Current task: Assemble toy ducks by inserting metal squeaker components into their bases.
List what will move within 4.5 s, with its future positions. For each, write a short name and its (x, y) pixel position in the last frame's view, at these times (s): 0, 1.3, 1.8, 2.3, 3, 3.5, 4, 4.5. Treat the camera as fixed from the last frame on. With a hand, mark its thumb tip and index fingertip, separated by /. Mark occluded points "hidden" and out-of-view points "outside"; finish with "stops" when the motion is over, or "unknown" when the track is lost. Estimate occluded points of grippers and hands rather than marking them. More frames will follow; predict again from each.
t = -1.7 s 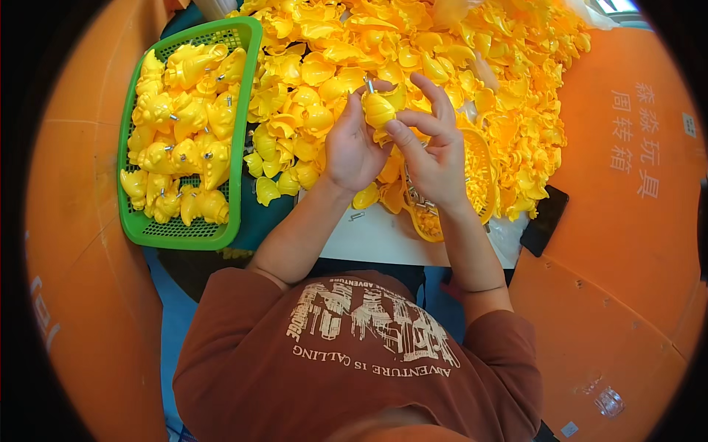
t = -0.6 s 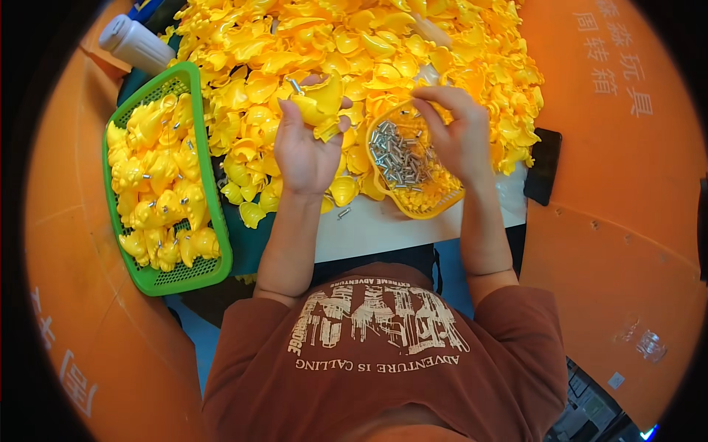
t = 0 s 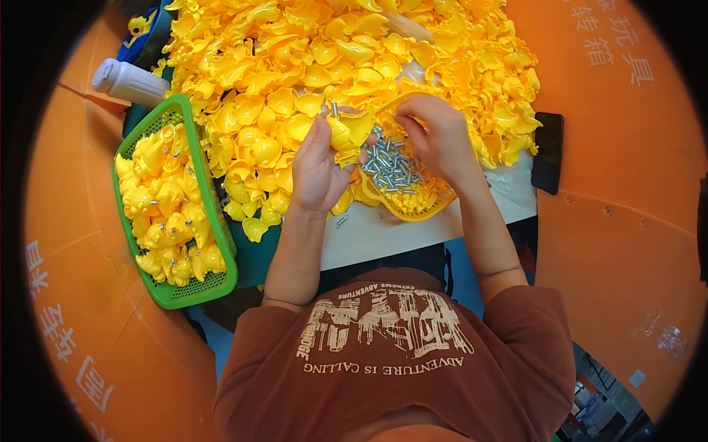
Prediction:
yellow plastic toy duck body: (350, 131) (328, 140) (304, 132) (305, 135) (304, 134) (303, 123) stops
left hand: (315, 117)/(349, 107) (305, 119)/(335, 113) (266, 122)/(305, 98) (263, 129)/(306, 97) (270, 132)/(301, 98) (255, 128)/(294, 85) (266, 121)/(297, 88) (264, 121)/(296, 89)
right hand: (400, 120)/(397, 113) (342, 122)/(341, 112) (320, 124)/(316, 115) (315, 138)/(314, 128) (315, 127)/(316, 128) (309, 128)/(312, 131) (307, 123)/(312, 138) (306, 127)/(306, 132)

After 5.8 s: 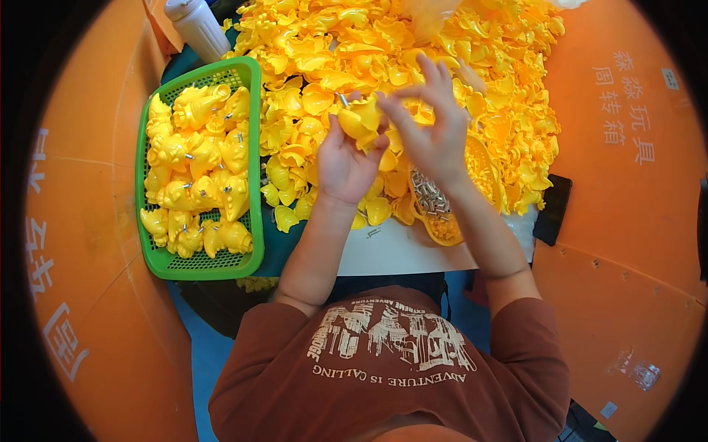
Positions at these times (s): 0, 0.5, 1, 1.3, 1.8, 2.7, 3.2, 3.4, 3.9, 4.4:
yellow plastic toy duck body: (360, 122) (353, 117) (381, 136) (398, 144) (394, 147) (414, 148) (417, 149) (420, 152) (418, 147) (421, 143)
yellow plastic duck half shell: hidden hidden (403, 119) (419, 132) (400, 147) (412, 148) (415, 149) (416, 153) (415, 147) (420, 142)
left hand: (329, 114)/(357, 95) (317, 109)/(351, 91) (355, 113)/(393, 108) (359, 118)/(401, 116) (358, 119)/(398, 113) (413, 161)/(411, 124) (404, 156)/(415, 129) (409, 161)/(411, 131) (410, 151)/(406, 121) (418, 149)/(408, 116)
right hand: (381, 101)/(392, 94) (384, 60)/(382, 51) (423, 148)/(423, 124) (404, 169)/(428, 112) (394, 185)/(402, 128) (433, 141)/(425, 120) (436, 139)/(424, 127) (438, 136)/(427, 125) (438, 115)/(422, 112) (432, 103)/(416, 106)

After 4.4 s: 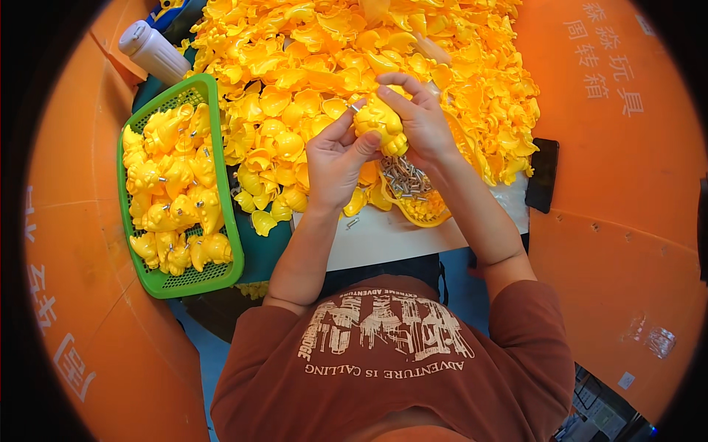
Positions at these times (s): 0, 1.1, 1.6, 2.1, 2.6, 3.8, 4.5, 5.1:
yellow plastic toy duck body: (379, 125) (355, 122) (368, 126) (372, 135) (291, 107) (116, 171) stops
yellow plastic duck half shell: (382, 125) (357, 122) (370, 126) (374, 135) (295, 108) hidden hidden hidden
left hand: (377, 133)/(366, 100) (334, 115)/(340, 101) (363, 130)/(350, 96) (355, 138)/(358, 108) (300, 115)/(276, 95) (348, 100)/(337, 89) (354, 108)/(347, 96) (347, 103)/(350, 90)
right hand: (389, 82)/(373, 88) (362, 147)/(363, 103) (389, 133)/(376, 105) (380, 163)/(392, 115) (398, 141)/(408, 94) (396, 100)/(400, 77) (451, 76)/(449, 66) (422, 104)/(419, 99)

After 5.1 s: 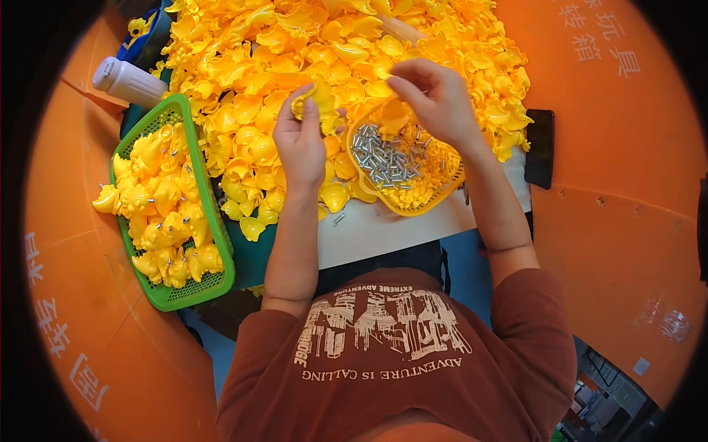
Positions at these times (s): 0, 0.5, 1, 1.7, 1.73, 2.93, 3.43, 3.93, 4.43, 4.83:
yellow plastic toy duck body: (317, 105) (359, 120) (363, 118) (363, 126) (364, 126) (358, 121) (356, 123) (348, 122) (328, 119) (250, 120)
small metal squeaker pin: hidden hidden (394, 110) (360, 109) (361, 108) (341, 98) (343, 106) (336, 105) (319, 101) (226, 119)
left hand: (314, 100)/(317, 86) (351, 113)/(339, 103) (357, 118)/(348, 104) (360, 122)/(354, 108) (360, 122)/(354, 108) (349, 113)/(343, 102) (355, 117)/(343, 106) (352, 120)/(348, 102) (337, 117)/(331, 101) (250, 110)/(242, 105)
right hand: (393, 88)/(390, 83) (417, 146)/(415, 138) (398, 118)/(392, 108) (374, 115)/(369, 110) (374, 114)/(369, 109) (417, 137)/(419, 124) (388, 112)/(383, 103) (367, 115)/(362, 109) (344, 106)/(339, 90) (327, 109)/(327, 96)

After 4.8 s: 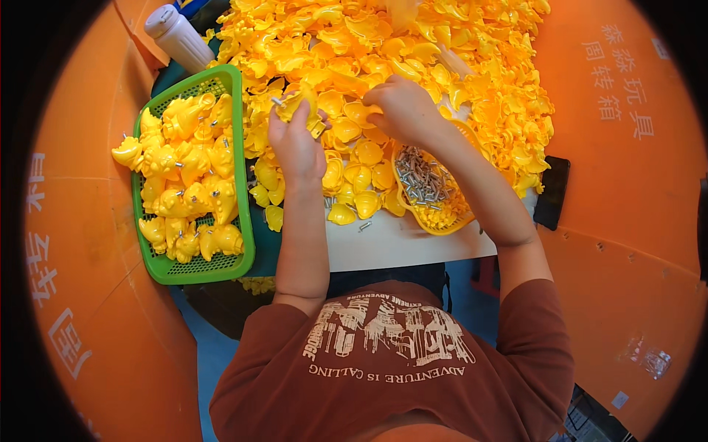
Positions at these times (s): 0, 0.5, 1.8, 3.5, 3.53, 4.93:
yellow plastic toy duck body: (301, 110) (302, 110) (357, 112) (358, 114) (359, 115) (362, 120)
small metal squeaker pin: (278, 103) (283, 97) (340, 97) (347, 97) stops
left hand: (304, 100)/(295, 94) (307, 99)/(298, 91) (316, 103)/(353, 88) (324, 104)/(364, 88) stops
right hand: (373, 118)/(375, 106) (355, 139)/(353, 133) (375, 123)/(379, 116) (369, 131)/(371, 127) (369, 130)/(371, 126) (387, 129)/(383, 84)

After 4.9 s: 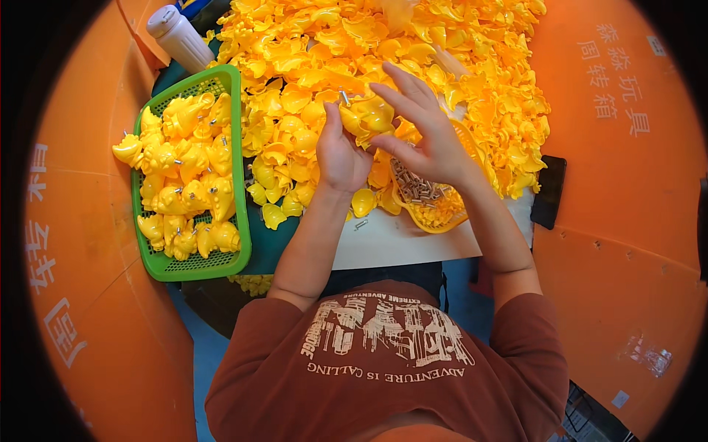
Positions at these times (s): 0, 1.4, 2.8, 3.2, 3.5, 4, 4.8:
yellow plastic toy duck body: (358, 119) (365, 122) (380, 132) (381, 119) (379, 119) (369, 125) (364, 136)
small metal squeaker pin: (345, 98) (355, 99) (364, 119) (362, 111) (355, 104) (334, 124) (324, 134)
yellow plastic duck half shell: (377, 114) (372, 120) (382, 132) (383, 119) (381, 119) (371, 125) (366, 136)
left hand: (321, 103)/(361, 88) (325, 108)/(362, 99) (388, 134)/(372, 111) (387, 126)/(378, 100) (368, 114)/(374, 104) (351, 108)/(368, 88) (331, 108)/(343, 112)
right hand: (383, 128)/(378, 83) (376, 143)/(378, 107) (405, 107)/(388, 101) (396, 107)/(382, 97) (385, 112)/(378, 104) (387, 127)/(371, 137) (364, 133)/(366, 126)

